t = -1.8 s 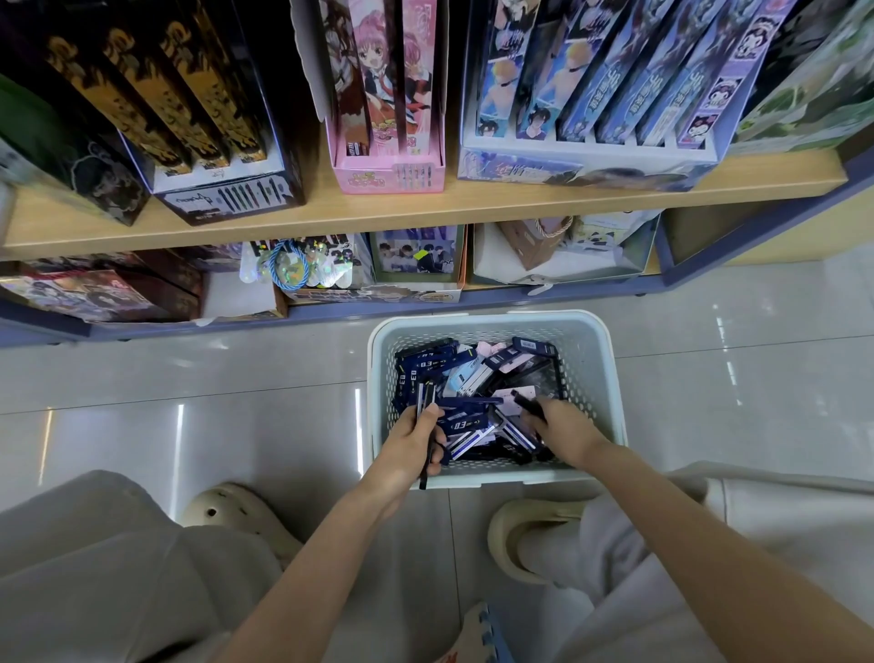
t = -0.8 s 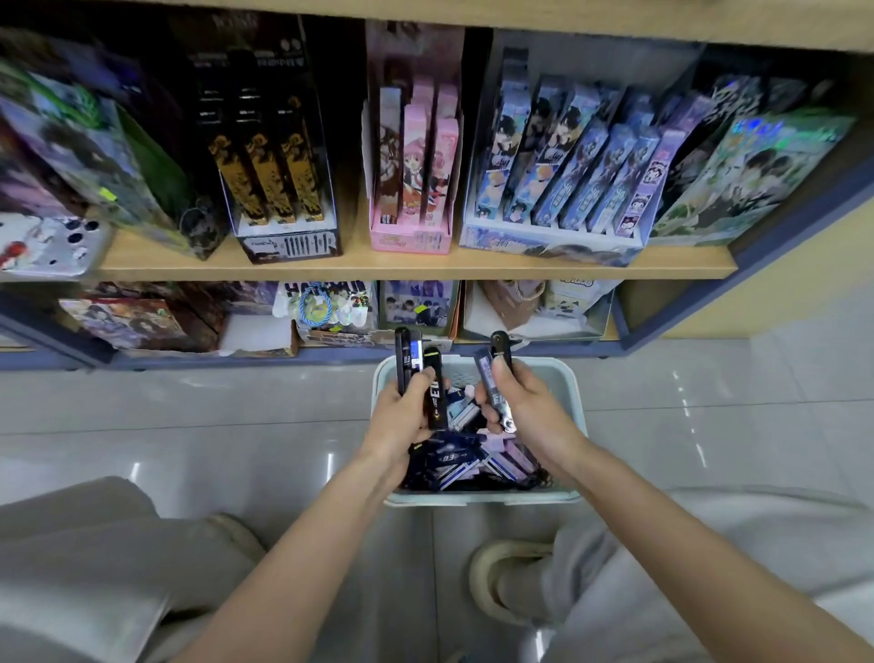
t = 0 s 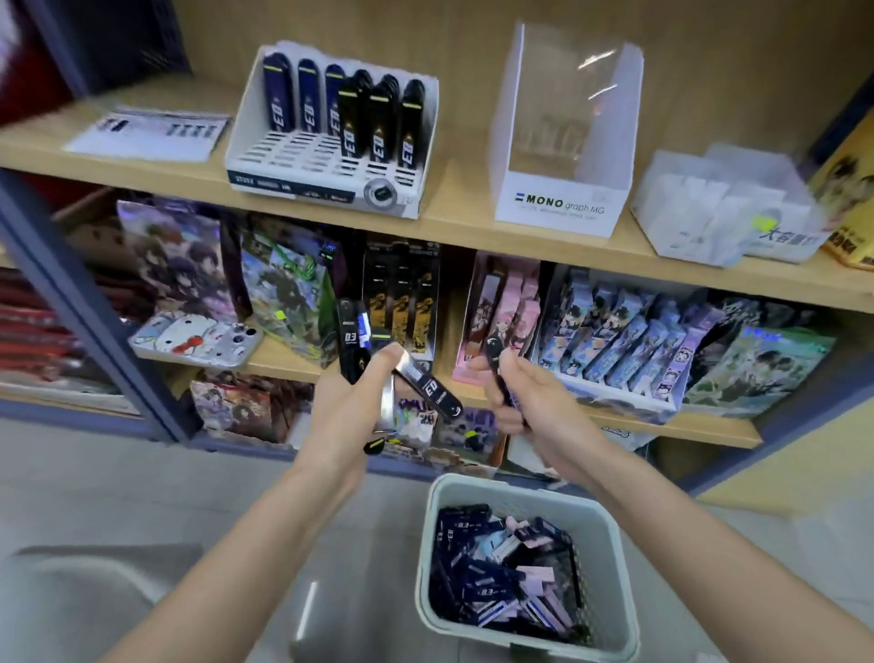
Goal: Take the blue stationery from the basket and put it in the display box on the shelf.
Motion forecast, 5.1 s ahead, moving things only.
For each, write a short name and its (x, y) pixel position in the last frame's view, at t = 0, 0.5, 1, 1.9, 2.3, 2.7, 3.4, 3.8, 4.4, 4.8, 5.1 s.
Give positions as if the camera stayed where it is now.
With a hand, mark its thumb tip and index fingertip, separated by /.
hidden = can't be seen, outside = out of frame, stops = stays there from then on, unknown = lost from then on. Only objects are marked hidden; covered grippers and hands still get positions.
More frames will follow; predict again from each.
black pencil lead case: (498, 369) (415, 217) (337, 120) (346, 131) stops
black pencil lead case: (426, 385) (330, 266) (293, 246) (288, 254) (306, 277) (358, 255) (345, 203) (358, 221) (395, 132) (386, 138) (387, 144)
blue and white MONO lead case: (365, 339) (244, 215) (172, 181) (174, 190) (206, 194) (230, 198) (271, 197) (287, 224) (263, 219) (280, 226) (279, 226)
black pencil lead case: (384, 383) (285, 271) (236, 245) (230, 252) (250, 249) (262, 267) (291, 287) (297, 286) (280, 289) (279, 292) (273, 296)
black pencil lead case: (350, 349) (233, 228) (175, 203) (172, 213) (204, 215) (226, 218) (264, 225) (271, 239) (251, 237) (244, 240) (237, 240)
left hand: (397, 341)/(395, 367) (291, 217)/(295, 255) (252, 198)/(244, 242) (233, 201)/(236, 240) (269, 209)/(265, 252) (291, 216)/(289, 259) (278, 205)/(361, 254) (329, 251)/(302, 298) (294, 224)/(292, 285) (291, 231)/(316, 268) (288, 235)/(288, 291)
right hand: (496, 348)/(461, 369) (391, 221)/(398, 216) (343, 74)/(330, 76) (337, 107)/(343, 98) (269, 257)/(260, 259) (323, 249)/(309, 221) (334, 169)/(311, 172) (340, 179)/(323, 191) (406, 98)/(383, 93) (383, 113)/(375, 96) (376, 117)/(370, 98)

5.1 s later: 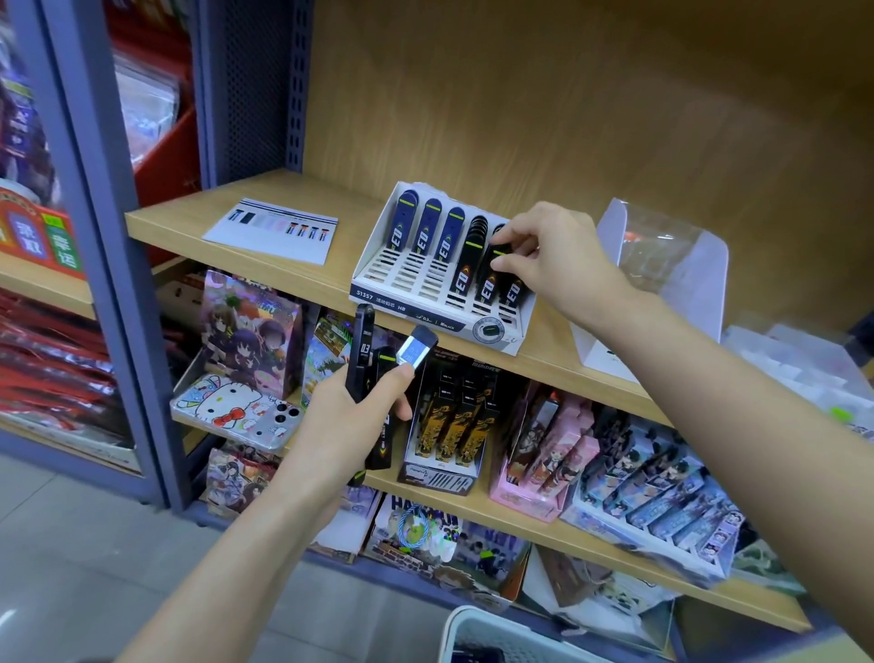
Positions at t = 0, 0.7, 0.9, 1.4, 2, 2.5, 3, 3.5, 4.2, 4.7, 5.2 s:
blue and white MONO lead case: (411, 355) (452, 362) (465, 390) (714, 246) (643, 215) (637, 205) (627, 200) stops
black pencil lead case: (382, 417) (382, 418) (395, 418) (467, 406) (507, 383) (514, 385) (514, 386) (511, 406) (529, 276) (522, 283) (520, 295)
black pencil lead case: (361, 357) (363, 357) (376, 356) (449, 350) (494, 337) (501, 337) (499, 339) (502, 357) (412, 354) (427, 361) (442, 360)
black pencil lead case: hidden hidden hidden hidden hidden hidden hidden hidden (391, 433) (400, 427) (410, 421)
left hand: (406, 358)/(400, 416) (408, 352)/(429, 392) (426, 356)/(414, 427) (479, 357)/(475, 395) (521, 339)/(524, 366) (524, 344)/(523, 382) (532, 345)/(529, 376) (530, 355)/(529, 397) (397, 340)/(398, 361) (416, 334)/(440, 383) (433, 352)/(452, 383)
right hand: (492, 257)/(488, 239) (481, 334)/(469, 340) (484, 396)/(481, 392) (752, 241)/(735, 235) (660, 200)/(635, 201) (642, 196)/(636, 189) (667, 189)/(671, 169) (527, 355)/(522, 366) (550, 251)/(543, 246) (535, 259)/(525, 246) (494, 288)/(488, 298)

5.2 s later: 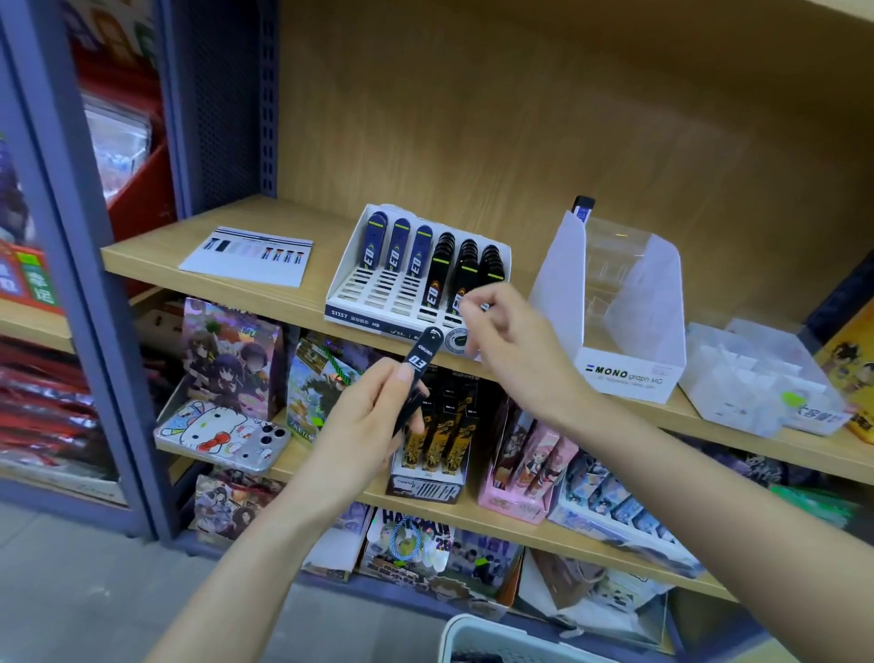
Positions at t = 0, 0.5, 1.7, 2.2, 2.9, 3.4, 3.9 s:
black pencil lead case: (414, 372) (427, 369) (444, 286) (440, 288) stops
black pencil lead case: (388, 433) (398, 425) (372, 383) (368, 394) (364, 391) (395, 391) (435, 420)
left hand: (405, 364)/(426, 393) (415, 372)/(427, 387) (376, 373)/(376, 371) (361, 370)/(368, 376) (353, 363)/(364, 374) (407, 382)/(398, 373) (441, 424)/(451, 413)
right hand: (460, 300)/(456, 310) (454, 340)/(438, 329) (460, 254)/(449, 245) (448, 266)/(448, 257) (439, 254)/(431, 245) (420, 360)/(427, 394) (428, 431)/(427, 427)

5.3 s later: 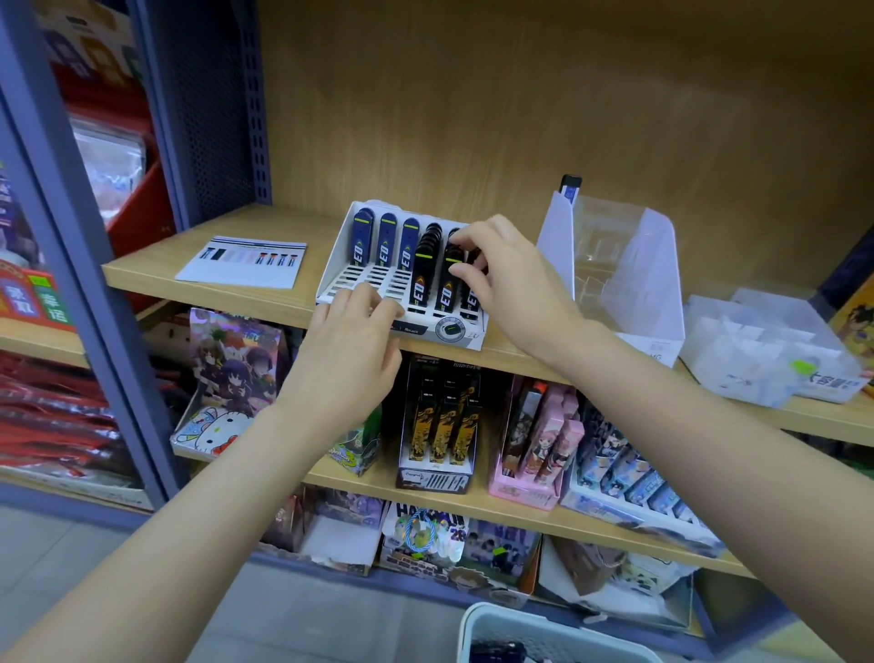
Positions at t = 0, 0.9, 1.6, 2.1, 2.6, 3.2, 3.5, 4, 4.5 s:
blue pencil lead case: hidden hidden hidden hidden hidden hidden outside outside (572, 637)
blue pencil lead case: hidden hidden hidden outside outside (441, 659) outside (491, 643) (491, 615)
blue pencil lead case: hidden hidden hidden hidden outside outside outside outside (484, 659)
left hand: (391, 333)/(396, 308) outside/(466, 621) outside/(460, 641) (525, 660)/outside outside (461, 660)/outside outside (522, 647)/outside (510, 625)/(529, 642)
right hand: (453, 257)/(452, 238) outside outside outside outside outside outside outside/(530, 660) (579, 643)/(569, 623)

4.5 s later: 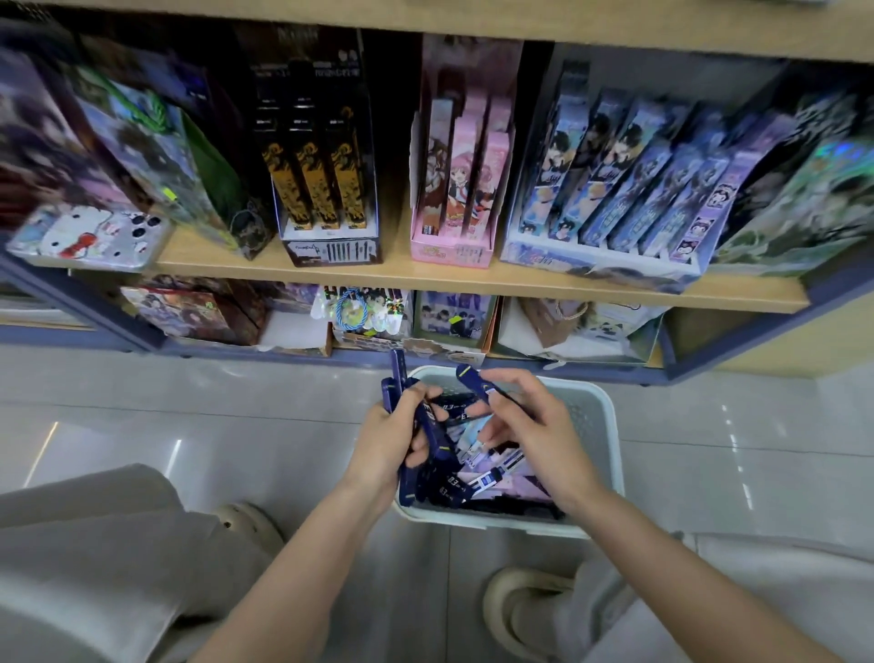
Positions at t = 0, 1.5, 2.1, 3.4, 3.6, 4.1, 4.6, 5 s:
blue pencil lead case: (486, 390) outside outside outside stops
blue pencil lead case: (432, 428) outside outside outside outside outside outside outside
blue pencil lead case: (400, 380) outside outside outside outside outside outside outside
blue pencil lead case: (392, 417) outside outside outside outside outside outside outside
left hand: (422, 386)/(441, 398) outside outside outside outside outside outside outside
right hand: (489, 394)/(477, 379) outside outside outside outside outside outside outside

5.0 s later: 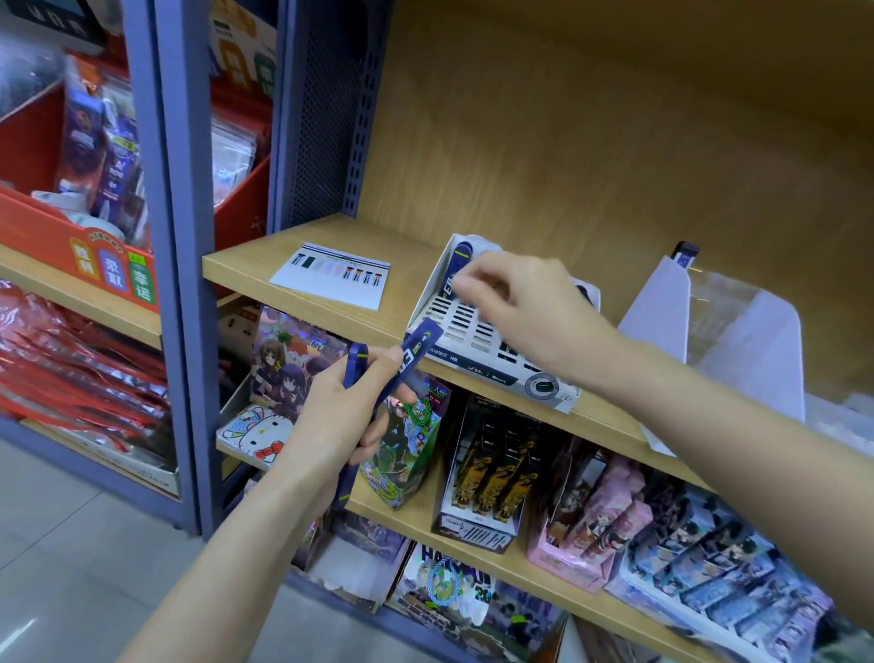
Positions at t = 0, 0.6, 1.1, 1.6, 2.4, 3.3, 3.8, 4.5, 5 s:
blue pencil lead case: (408, 358) (446, 402) (496, 257) (456, 274) hidden (448, 277) stops
blue pencil lead case: (354, 375) (369, 380) (358, 400) (336, 395) (332, 386) (494, 287) (483, 278) (473, 285) (467, 296)
blue pencil lead case: (345, 478) (361, 478) (384, 453) (357, 449) (363, 430) (364, 374) (368, 369) (374, 356) (390, 356)
left hand: (393, 346)/(403, 376) (427, 365)/(427, 374) (384, 388)/(380, 373) (351, 375)/(371, 351) (346, 352)/(367, 350) (376, 374)/(373, 387) (370, 364)/(369, 378) (373, 352)/(379, 362) (376, 354)/(381, 360)
right hand: (452, 276)/(453, 295) (452, 422)/(455, 413) (499, 244)/(494, 244) (465, 245)/(459, 252) (441, 265)/(438, 273) (506, 279)/(504, 272) (495, 261)/(491, 253) (475, 274)/(474, 261) (450, 251)/(449, 270)

